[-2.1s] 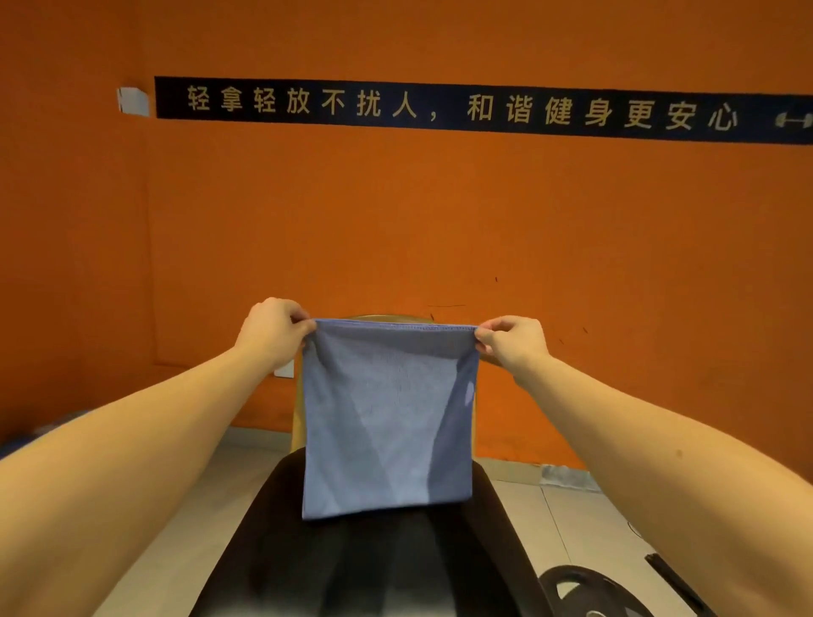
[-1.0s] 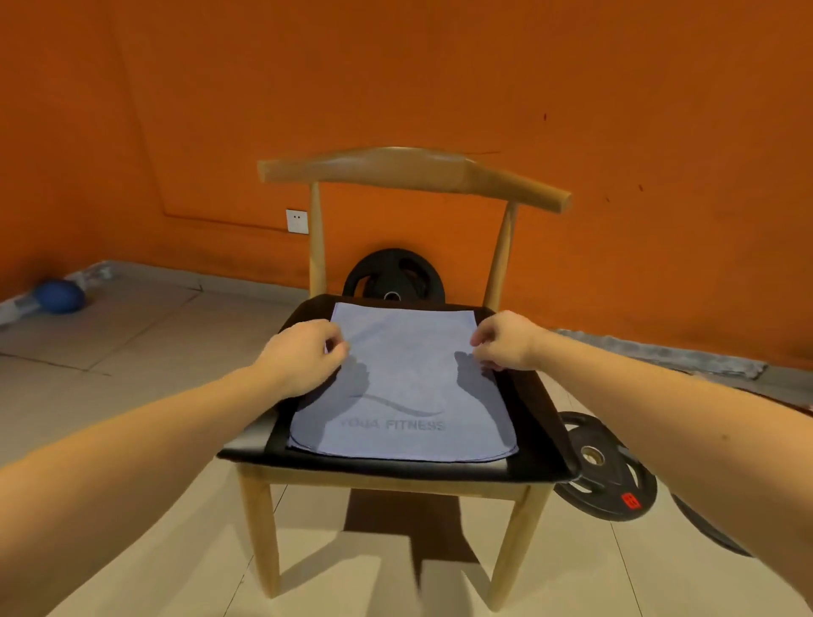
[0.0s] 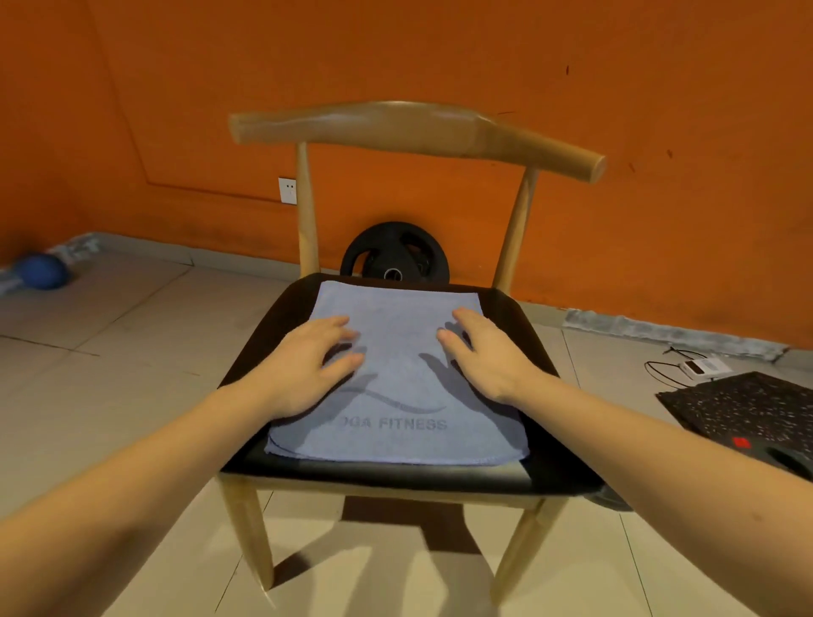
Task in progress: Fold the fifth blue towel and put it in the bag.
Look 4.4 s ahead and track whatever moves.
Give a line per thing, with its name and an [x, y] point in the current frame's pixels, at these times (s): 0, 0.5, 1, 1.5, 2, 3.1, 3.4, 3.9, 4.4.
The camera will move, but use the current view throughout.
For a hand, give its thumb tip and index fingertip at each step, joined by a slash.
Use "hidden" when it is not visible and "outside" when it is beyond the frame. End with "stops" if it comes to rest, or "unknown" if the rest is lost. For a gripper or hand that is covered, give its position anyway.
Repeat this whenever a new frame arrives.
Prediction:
blue towel: [398, 371] [398, 381] [398, 372] [394, 410] [395, 358] [389, 355] [392, 354] [396, 358] [413, 413]
left hand: [362, 353]/[360, 326] [292, 471]/[298, 439] [284, 439]/[300, 431] [263, 447]/[270, 466] [295, 291]/[293, 306] [366, 355]/[335, 325] [365, 352]/[348, 324] [480, 438]/[457, 388] [423, 514]/[417, 459]
right hand: [440, 329]/[454, 308] [514, 463]/[497, 422] [514, 428]/[500, 412] [539, 472]/[519, 447] [490, 313]/[484, 326] [416, 356]/[433, 326] [435, 326]/[439, 321] [469, 337]/[477, 337] [490, 435]/[496, 428]

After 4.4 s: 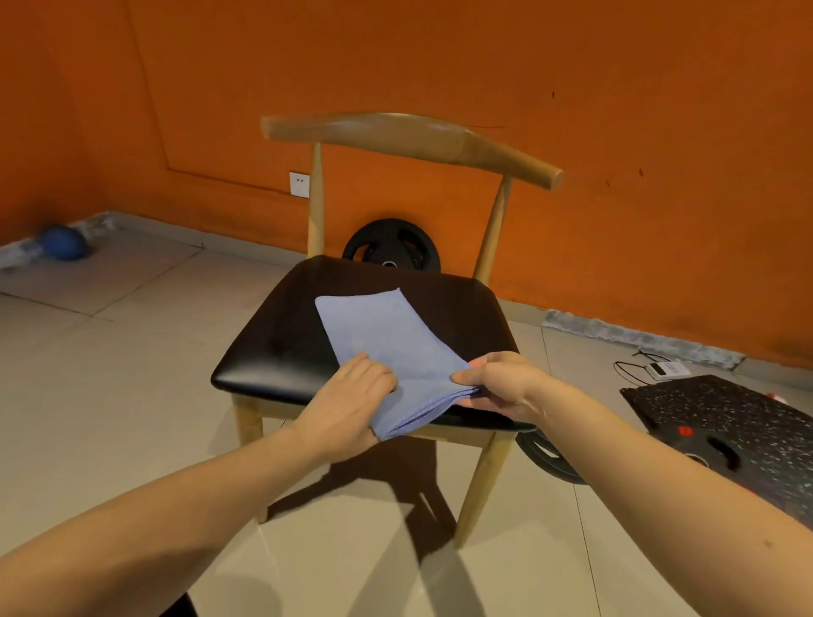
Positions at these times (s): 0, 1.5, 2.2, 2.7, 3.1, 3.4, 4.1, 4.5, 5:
blue towel: [394, 359] [381, 325] [375, 326] [384, 337] [370, 372] [335, 409] outside outside outside
left hand: [396, 433]/[394, 393] [344, 302]/[333, 295] [372, 312]/[358, 303] [347, 316]/[337, 317] [348, 385]/[328, 379] [319, 372]/[316, 399] outside outside outside
right hand: [452, 379]/[458, 376] [406, 297]/[413, 308] [386, 315]/[389, 311] [428, 331]/[443, 319] [390, 368]/[400, 369] [363, 415]/[369, 395] outside outside outside

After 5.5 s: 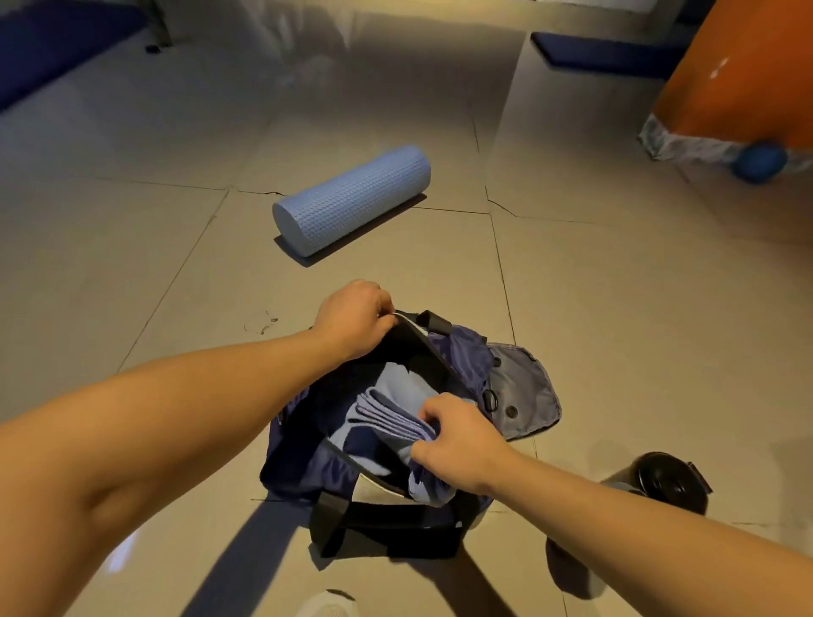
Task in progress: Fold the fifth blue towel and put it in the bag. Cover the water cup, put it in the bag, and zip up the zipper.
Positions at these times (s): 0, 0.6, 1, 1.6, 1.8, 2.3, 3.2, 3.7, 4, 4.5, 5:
blue towel: [400, 426] [421, 414] [422, 393] stops
navy duffel bag: [381, 433] [383, 438] [389, 436] [388, 421] [383, 419] [385, 428] [373, 448] stops
translucent shaker cup: [597, 496] [597, 496] [597, 496] [597, 496] [597, 496] [597, 496] [597, 496] [606, 544] [663, 478] [660, 507] [709, 544]
gray shaker lid: [630, 533] [630, 533] [630, 533] [630, 533] [630, 533] [630, 533] [625, 519] [656, 546] [783, 495] outside outside
left hand: [398, 313]/[390, 310] [401, 357]/[409, 335] [418, 472]/[394, 448] [405, 437]/[393, 443] [397, 403]/[372, 405] [405, 409]/[400, 392] [595, 591]/[552, 478] [631, 608]/[614, 511] [698, 577]/[695, 448] [787, 612]/[707, 424] outside/[779, 464]
right hand: [415, 447]/[435, 441] [422, 409]/[432, 411] [468, 436]/[470, 406] [464, 430]/[463, 429] [455, 407]/[459, 401] [514, 416]/[504, 382] [631, 549]/[617, 464] [667, 515]/[664, 497] [809, 454]/[772, 410] outside outside

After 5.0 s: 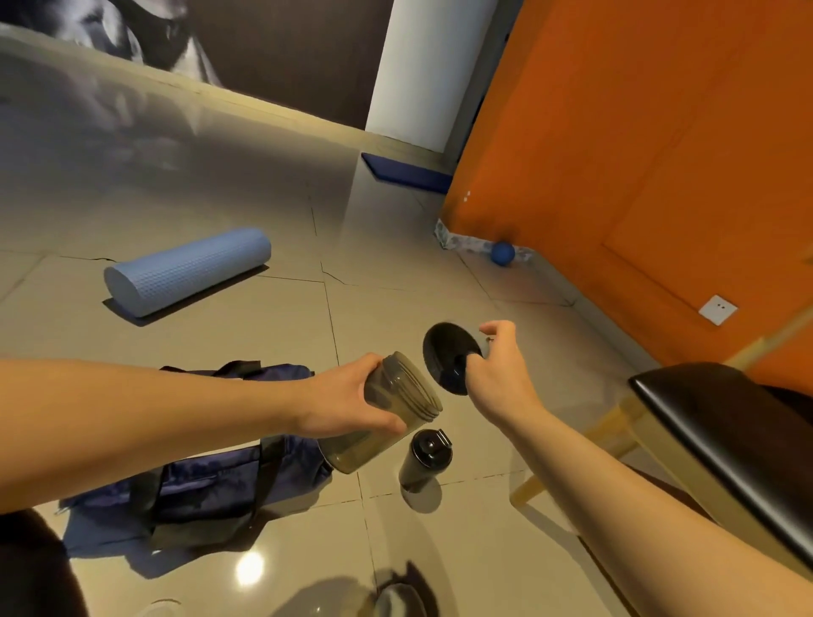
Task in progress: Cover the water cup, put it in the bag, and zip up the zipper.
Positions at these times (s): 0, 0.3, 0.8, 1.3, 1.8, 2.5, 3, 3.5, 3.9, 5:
translucent shaker cup: [379, 415] [379, 408] [357, 400] [350, 398] [341, 389] [348, 398] [351, 391] [351, 395] [348, 389] [347, 395]
gray shaker lid: [453, 357] [429, 360] [414, 372] [419, 382] [417, 374] [409, 382] [422, 375] [413, 390] [408, 378] [408, 386]
left hand: [407, 424]/[401, 371] [408, 416]/[403, 365] [393, 419]/[394, 353] [384, 416]/[396, 361] [377, 406]/[391, 356] [382, 421]/[394, 354] [378, 420]/[394, 348] [386, 431]/[401, 351] [383, 420]/[394, 346] [378, 429]/[393, 355]
right hand: [471, 358]/[476, 325] [413, 364]/[428, 333] [408, 376]/[422, 328] [404, 408]/[405, 336] [403, 406]/[406, 326] [392, 378]/[401, 345] [403, 373]/[417, 332] [404, 356]/[410, 335] [397, 357]/[414, 314] [395, 399]/[415, 315]

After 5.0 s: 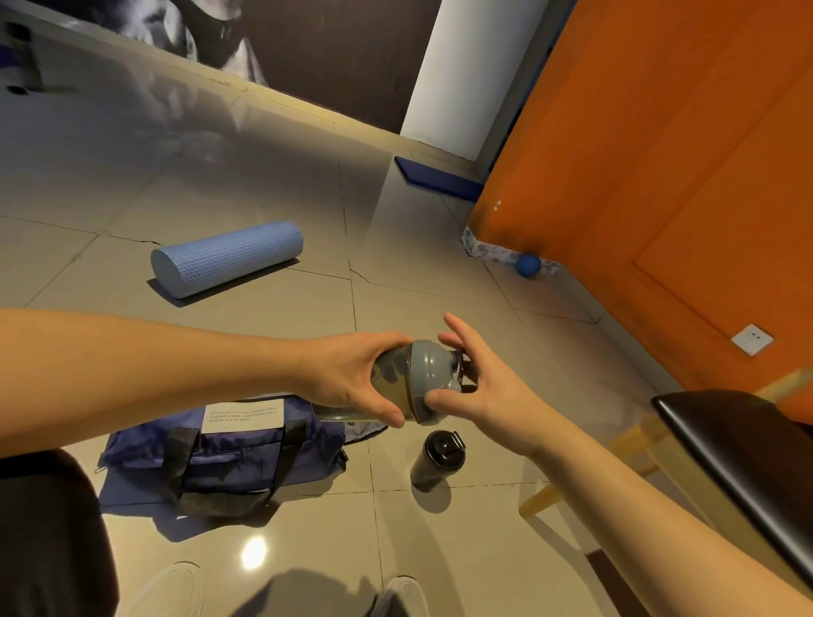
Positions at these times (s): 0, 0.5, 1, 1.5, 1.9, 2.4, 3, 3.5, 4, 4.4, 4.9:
navy duffel bag: [229, 445] [229, 445] [229, 445] [229, 445] [229, 445] [229, 445] [229, 445] [229, 445] [229, 445] [229, 445] [219, 421]
translucent shaker cup: [375, 384] [370, 389] [365, 404] [361, 406] [368, 383] [365, 378] [369, 367] [372, 361] [368, 380] [387, 381] [358, 410]
gray shaker lid: [436, 379] [428, 386] [422, 409] [415, 412] [424, 380] [420, 371] [426, 366] [419, 348] [403, 363] [405, 370] [374, 399]
left hand: [402, 418]/[420, 351] [397, 418]/[415, 357] [391, 435]/[413, 373] [386, 433]/[413, 371] [398, 415]/[412, 355] [394, 412]/[411, 352] [391, 405]/[413, 339] [396, 395]/[410, 333] [385, 389]/[395, 341] [398, 394]/[401, 359] [344, 417]/[335, 400]
right hand: [422, 391]/[445, 314] [416, 366]/[419, 361] [415, 358]/[405, 399] [398, 370]/[400, 407] [387, 425]/[432, 313] [386, 385]/[422, 323] [392, 385]/[439, 309] [393, 348]/[433, 295] [431, 328]/[413, 350] [419, 349]/[409, 365] [394, 379]/[377, 396]

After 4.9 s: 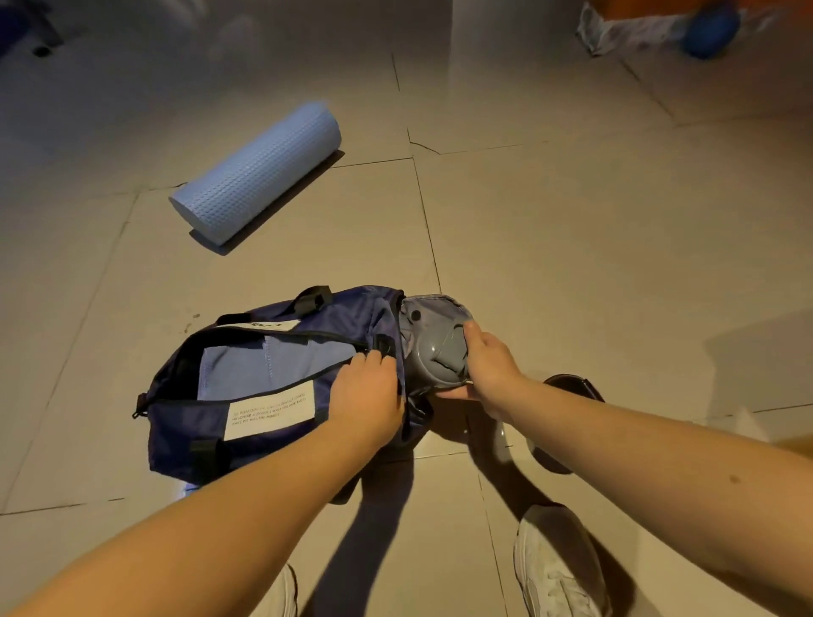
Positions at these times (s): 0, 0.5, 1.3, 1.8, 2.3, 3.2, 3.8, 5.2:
navy duffel bag: [280, 388] [280, 391] [280, 397] [284, 393] [285, 393] [294, 396] [300, 383] [291, 378]
translucent shaker cup: [424, 369] [404, 373] [397, 370] [385, 373] [389, 369] [397, 363] stops
gray shaker lid: [445, 352] [425, 362] [413, 358] [397, 358] [402, 364] stops
dark cup with black lid: [568, 407] [568, 407] hidden hidden hidden [561, 410] [448, 336] [395, 316]
left hand: [404, 385]/[391, 360] [372, 381]/[365, 351] [376, 362]/[367, 377] [376, 367]/[376, 384] [394, 361]/[390, 377] [581, 405]/[526, 402] [420, 308]/[421, 326] [379, 272]/[370, 278]
right hand: [470, 317]/[452, 340] [432, 336]/[435, 350] [425, 338]/[425, 353] [402, 354]/[410, 343] [395, 351]/[408, 357] [567, 405]/[559, 384] [454, 313]/[459, 304] [390, 291]/[408, 305]

